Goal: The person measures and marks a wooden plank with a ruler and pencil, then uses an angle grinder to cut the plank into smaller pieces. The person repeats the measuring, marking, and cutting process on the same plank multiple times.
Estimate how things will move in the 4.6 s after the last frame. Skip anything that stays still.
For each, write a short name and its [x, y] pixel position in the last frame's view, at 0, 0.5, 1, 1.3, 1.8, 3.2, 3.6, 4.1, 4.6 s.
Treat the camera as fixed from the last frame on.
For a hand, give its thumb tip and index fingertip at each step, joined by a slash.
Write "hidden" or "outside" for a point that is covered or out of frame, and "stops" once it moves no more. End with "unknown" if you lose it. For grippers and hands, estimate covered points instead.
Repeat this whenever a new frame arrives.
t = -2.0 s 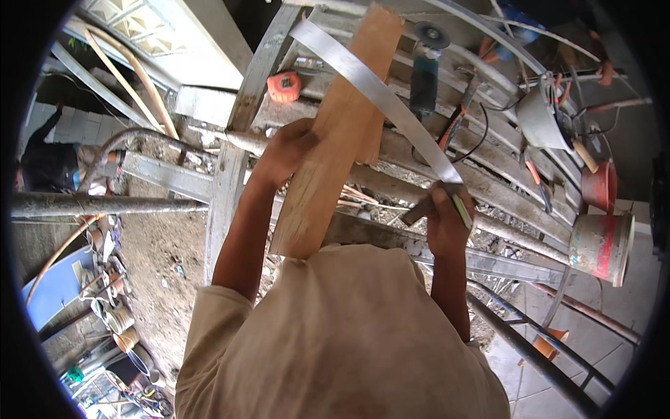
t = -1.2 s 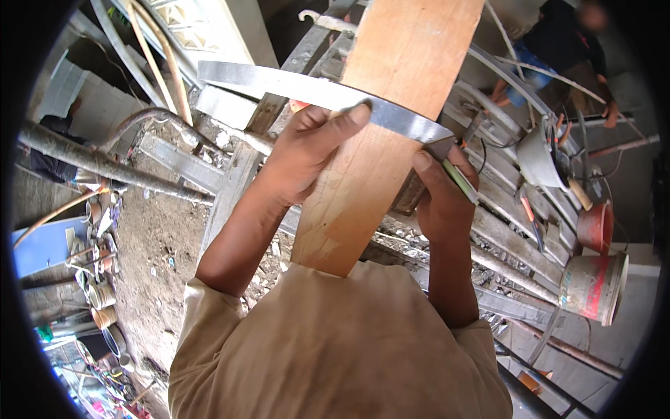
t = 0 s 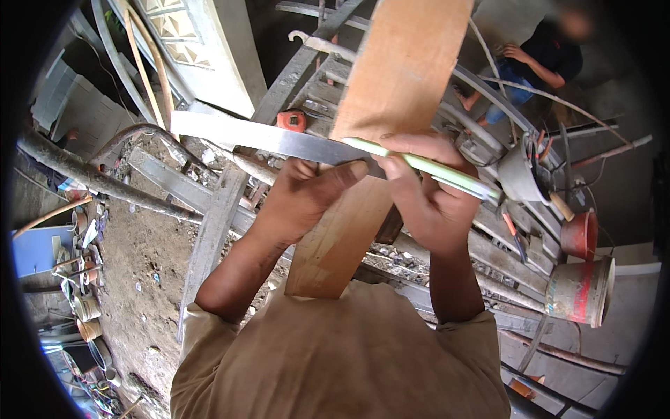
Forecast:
wooden plank: [366, 141] [382, 160] [357, 142] [350, 138] [319, 133] [328, 162] stops
steel try square ruler: [309, 147] [300, 141] [323, 146] [334, 148] [477, 226] [461, 264] stops
light green pen: [421, 166] [416, 155] [467, 177] [431, 183] [480, 268] hidden hidden hidden hidden
teal angle grinder: [414, 125] [414, 125] [414, 125] [414, 125] [414, 125] [414, 125] [410, 126] [495, 175] [455, 199]
left hand: [361, 164]/[368, 152] [371, 165]/[379, 157] [353, 158]/[356, 143] [362, 162]/[364, 141] [332, 147]/[330, 129] [251, 183]/[242, 166] [325, 181]/[325, 169] [490, 226]/[467, 207] [453, 253]/[437, 225]
right hand: [387, 161]/[389, 144] [389, 154]/[387, 140] [442, 167]/[444, 162] [402, 176]/[408, 165] [480, 258]/[487, 257] [536, 310]/[552, 207] [399, 128]/[414, 124] [509, 180]/[496, 172] [480, 201]/[451, 191]

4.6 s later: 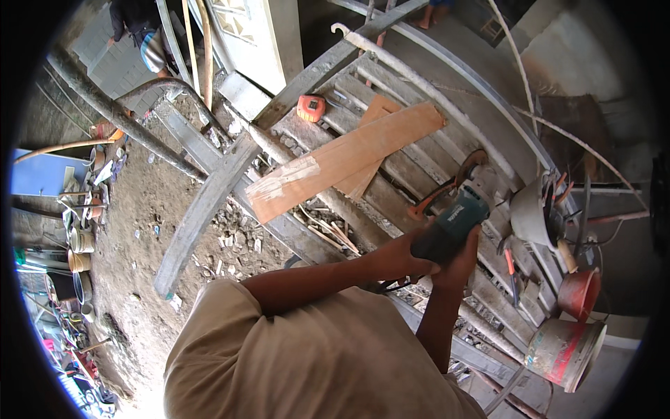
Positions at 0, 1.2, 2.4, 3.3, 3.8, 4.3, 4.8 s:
wooden plank: [343, 157] [361, 200] [367, 219] [367, 220] [369, 222] stops
teal angle grinder: [456, 215] [450, 212] [441, 235] [439, 235] [434, 231] [430, 227] [425, 223]
left hand: [440, 270]/[434, 239] [353, 234]/[325, 194] [365, 251]/[345, 210] stops
right hand: [484, 226]/[457, 209] [451, 220]/[442, 208] [441, 246]/[432, 228] [437, 246]/[429, 229] [433, 243]/[427, 226] [428, 239]/[423, 223] [426, 236]/[421, 221]

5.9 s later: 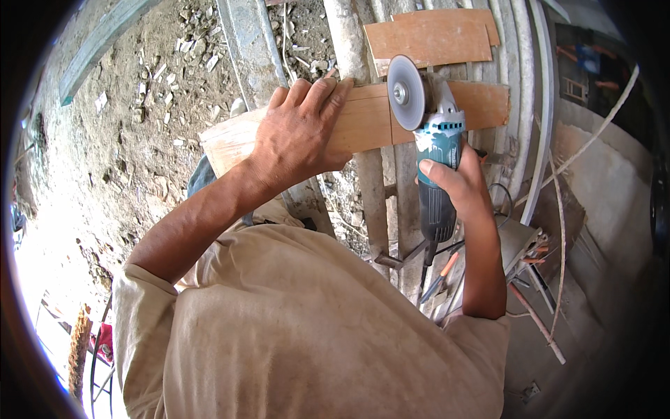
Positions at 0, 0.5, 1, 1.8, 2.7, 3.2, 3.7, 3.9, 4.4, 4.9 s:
wooden plank: [351, 120] [352, 120] [351, 119] [350, 120] [312, 127] [306, 126] [341, 149] [383, 143] [495, 26] [377, 116]
teal angle grinder: [437, 150] [437, 157] [436, 197] [434, 193] [437, 162] [433, 155] [486, 237] [481, 258] [468, 265] [446, 252]
wooden offcut with ragged end: hidden hidden hidden hidden [466, 104] [466, 104] [466, 104] [466, 104] [524, 85] [512, 80]
left hand: [340, 151]/[347, 79] [340, 150]/[348, 77] [339, 148]/[349, 76] [341, 149]/[350, 76] [343, 147]/[349, 78] [341, 149]/[349, 78] [387, 169]/[377, 102] [454, 152]/[411, 122] [480, 74]/[525, 56] [347, 161]/[383, 111]
right hand: [426, 162]/[426, 143] [426, 173]/[426, 151] [427, 211]/[428, 184] [424, 206]/[426, 179] [427, 179]/[427, 159] [423, 170]/[426, 151] [493, 245]/[479, 222] [486, 266]/[476, 246] [469, 275]/[467, 252] [444, 267]/[442, 239]

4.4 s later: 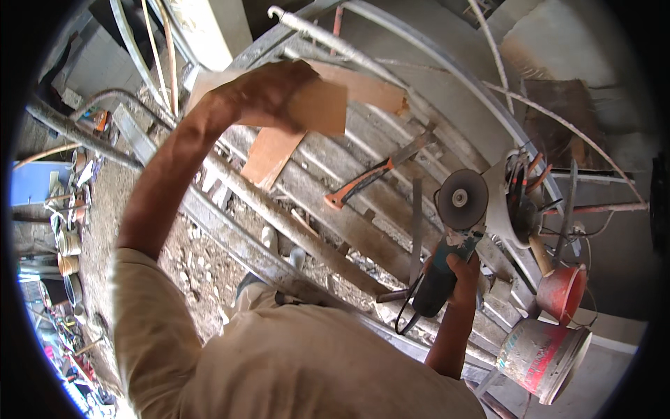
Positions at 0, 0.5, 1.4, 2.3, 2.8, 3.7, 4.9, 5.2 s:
wooden plank: [274, 103] [281, 213] stops
teal angle grinder: [450, 249] [411, 257] [395, 250] [398, 254] [397, 253] [391, 248] [384, 244] [380, 242]
left hand: [298, 136]/[315, 84] [289, 251]/[279, 209] [291, 233]/[291, 232] stops
right hand: [452, 257]/[446, 239] [411, 269]/[406, 249] [393, 268]/[385, 242] [393, 272]/[388, 245] [393, 271]/[388, 244] [388, 266]/[385, 241] [380, 262]/[379, 235] [375, 261]/[375, 234]

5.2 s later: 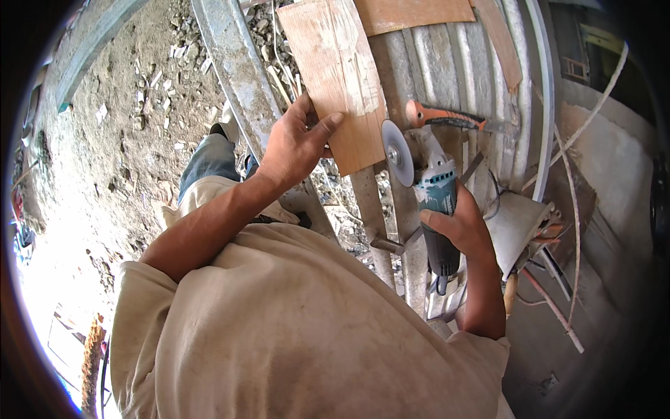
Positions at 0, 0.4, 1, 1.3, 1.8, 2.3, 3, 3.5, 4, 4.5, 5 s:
teal angle grinder: [435, 196] [434, 189] [435, 178] [433, 171] [433, 160] [431, 147] [428, 132] [427, 117] [426, 105] [423, 90] [417, 72]
left hand: [340, 114]/[332, 109] [340, 116]/[333, 111] [341, 116]/[333, 111] [341, 116]/[333, 111] [342, 119]/[334, 110] [341, 120]/[335, 115] [342, 121]/[336, 115] [344, 121]/[337, 115] [343, 123]/[335, 117] [344, 125]/[334, 121] [344, 128]/[334, 125]
right hand: [426, 215]/[427, 178] [426, 209]/[427, 172] [427, 199]/[425, 162] [427, 194]/[424, 157] [427, 182]/[423, 147] [424, 168]/[420, 139] [419, 150]/[421, 127] [416, 134]/[419, 116] [415, 121]/[417, 105] [410, 105]/[412, 94] [407, 86]/[407, 77]

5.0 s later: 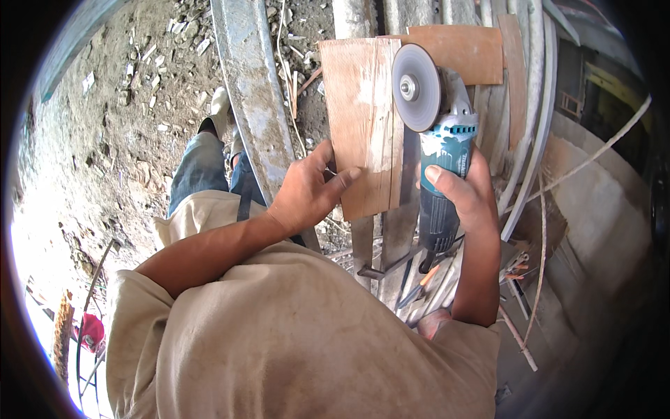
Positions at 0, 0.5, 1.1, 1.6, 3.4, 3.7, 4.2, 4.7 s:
wooden plank: [363, 126] [366, 126] [365, 126] [328, 148] [355, 109] stops
teal angle grinder: [444, 150] [445, 127] [453, 111] [487, 214] [446, 90] [447, 85] [439, 80] [440, 75]
left hand: [354, 172]/[342, 162] [356, 174]/[338, 169] [352, 176]/[338, 164] [302, 185]/[314, 172] [348, 51]/[322, 63] [354, 49]/[325, 61] stops
right hand: [434, 170]/[430, 145] [436, 148]/[432, 130] [446, 127]/[435, 116] [489, 224]/[480, 191] [436, 99]/[430, 86] [435, 91]/[429, 79] [429, 86]/[426, 77] [429, 80]/[427, 75]

